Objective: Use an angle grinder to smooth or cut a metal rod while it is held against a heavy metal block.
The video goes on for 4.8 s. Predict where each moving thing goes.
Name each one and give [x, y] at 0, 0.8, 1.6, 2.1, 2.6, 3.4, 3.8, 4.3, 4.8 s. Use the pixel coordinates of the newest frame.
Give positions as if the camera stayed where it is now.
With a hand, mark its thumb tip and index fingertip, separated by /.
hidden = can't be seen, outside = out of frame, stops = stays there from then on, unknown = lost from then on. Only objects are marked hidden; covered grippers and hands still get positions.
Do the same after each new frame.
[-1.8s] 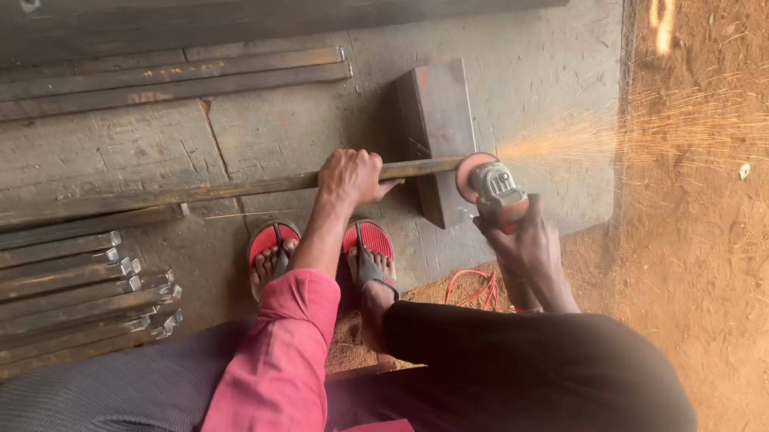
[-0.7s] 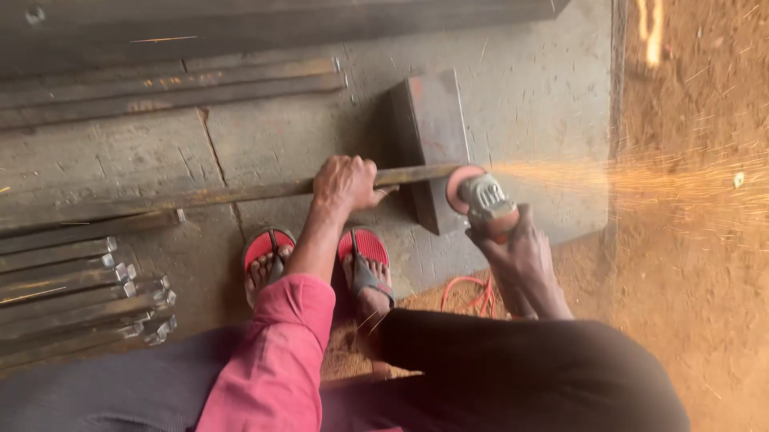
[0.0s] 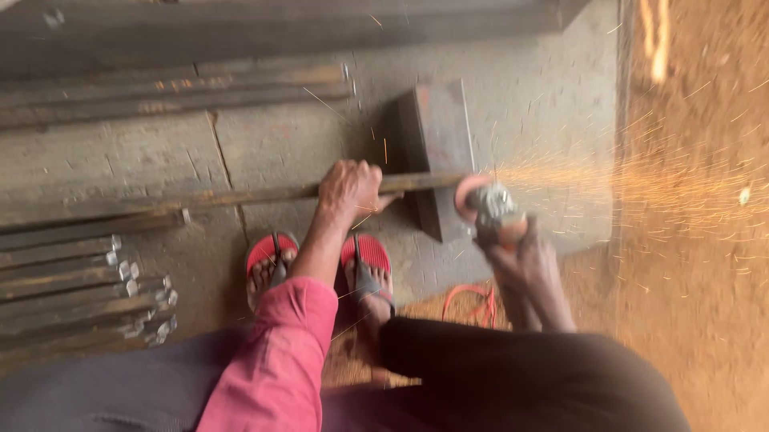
angle grinder: [495, 210] [493, 211] [493, 210] [498, 225] [489, 215] [488, 221] [490, 206] [494, 212] [493, 224]
long square metal rod: [238, 198] [210, 202] [182, 225] [227, 214] stops
right hand: [477, 241]/[526, 216] [477, 242]/[522, 219] [480, 244]/[515, 229] [480, 255]/[521, 229] [472, 245]/[515, 225] [472, 248]/[517, 222] [477, 246]/[523, 219] [474, 242]/[524, 213] [476, 246]/[528, 219]

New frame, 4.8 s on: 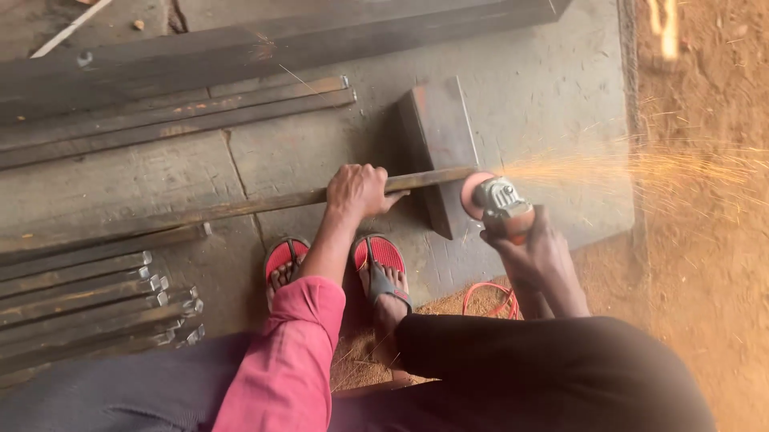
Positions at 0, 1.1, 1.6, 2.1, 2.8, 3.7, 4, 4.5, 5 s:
angle grinder: [501, 206] [501, 205] [516, 211] [505, 208] [508, 209] [492, 213] [493, 216] [498, 213] [492, 205]
long square metal rod: [245, 206] [240, 210] [246, 215] [251, 209] [253, 210] [257, 218] [244, 218] stops
left hand: [406, 192]/[373, 179] [403, 199]/[379, 184] [406, 196]/[383, 189] [385, 184]/[385, 187] [385, 183]/[385, 186] [381, 197]/[375, 193] stops
right hand: [485, 228]/[537, 199] [487, 235]/[535, 208] [497, 240]/[540, 217] [487, 237]/[535, 211] [491, 236]/[537, 217] [479, 239]/[525, 217] stops

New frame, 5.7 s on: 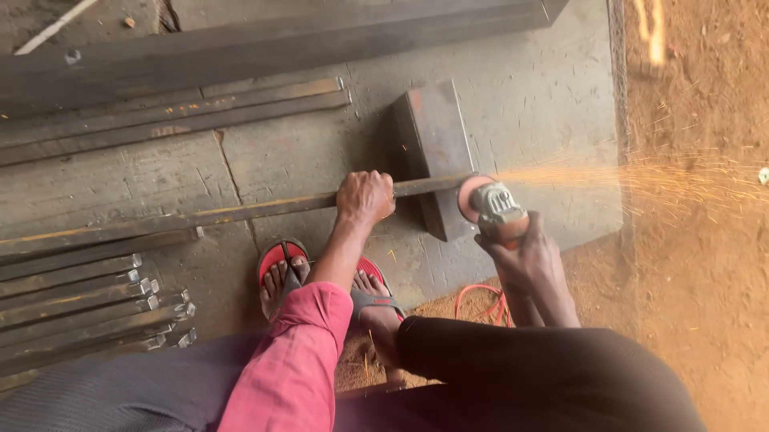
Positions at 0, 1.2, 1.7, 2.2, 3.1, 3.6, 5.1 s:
angle grinder: [497, 210] [500, 208] [498, 207] [498, 202] [498, 200] [521, 199] [514, 198]
right hand: [480, 237]/[524, 214] [479, 235]/[527, 220] [482, 235]/[529, 220] [481, 236]/[529, 220] [482, 233]/[531, 204] [497, 231]/[544, 213] [491, 222]/[539, 200]

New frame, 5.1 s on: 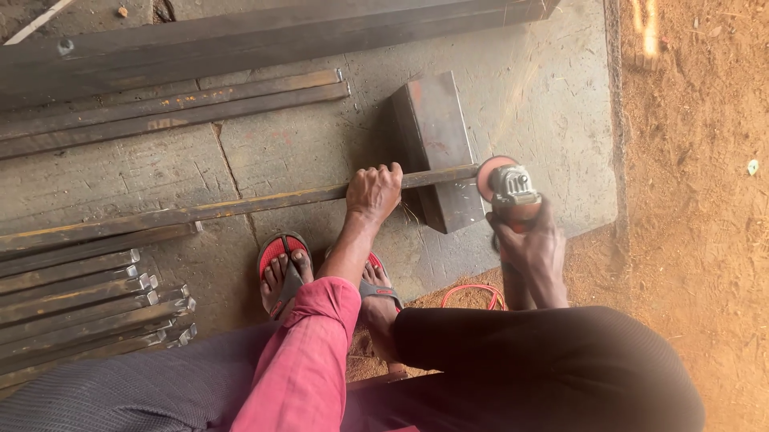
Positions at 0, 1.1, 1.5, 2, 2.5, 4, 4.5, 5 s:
angle grinder: [513, 193] [498, 197] [500, 199] [493, 192] [515, 191] [511, 198] [505, 195] [518, 200]
left hand: [391, 175]/[388, 178] [390, 174]/[391, 167] [391, 169]/[388, 156] [391, 176]/[388, 172] stops
right hand: [491, 218]/[538, 195] [484, 229]/[533, 202] [484, 218]/[536, 187] [476, 222]/[519, 197] [492, 218]/[536, 200] [488, 223]/[530, 204] [487, 222]/[529, 197] [495, 225]/[542, 205]

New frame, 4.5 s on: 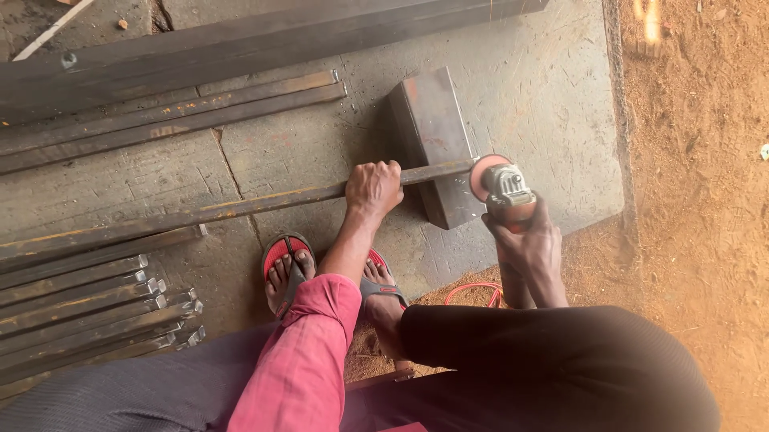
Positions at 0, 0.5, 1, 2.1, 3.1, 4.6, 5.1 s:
angle grinder: [506, 192] [520, 196] [515, 194] [473, 196] hidden [486, 218] [484, 220]
long square metal rod: [245, 206] [241, 202] [239, 198] [199, 231] [263, 218] [232, 241] [232, 242]
left hand: [393, 179]/[388, 176] [395, 180]/[385, 176] [421, 183]/[382, 183] [404, 200]/[376, 194] [433, 196]/[407, 183] [395, 212]/[360, 206] [394, 213]/[359, 204]
right hand: [489, 220]/[531, 194] [496, 223]/[545, 202] [497, 222]/[534, 212] [425, 224]/[459, 200] [311, 217]/[336, 181] [469, 250]/[512, 222] [468, 252]/[510, 222]

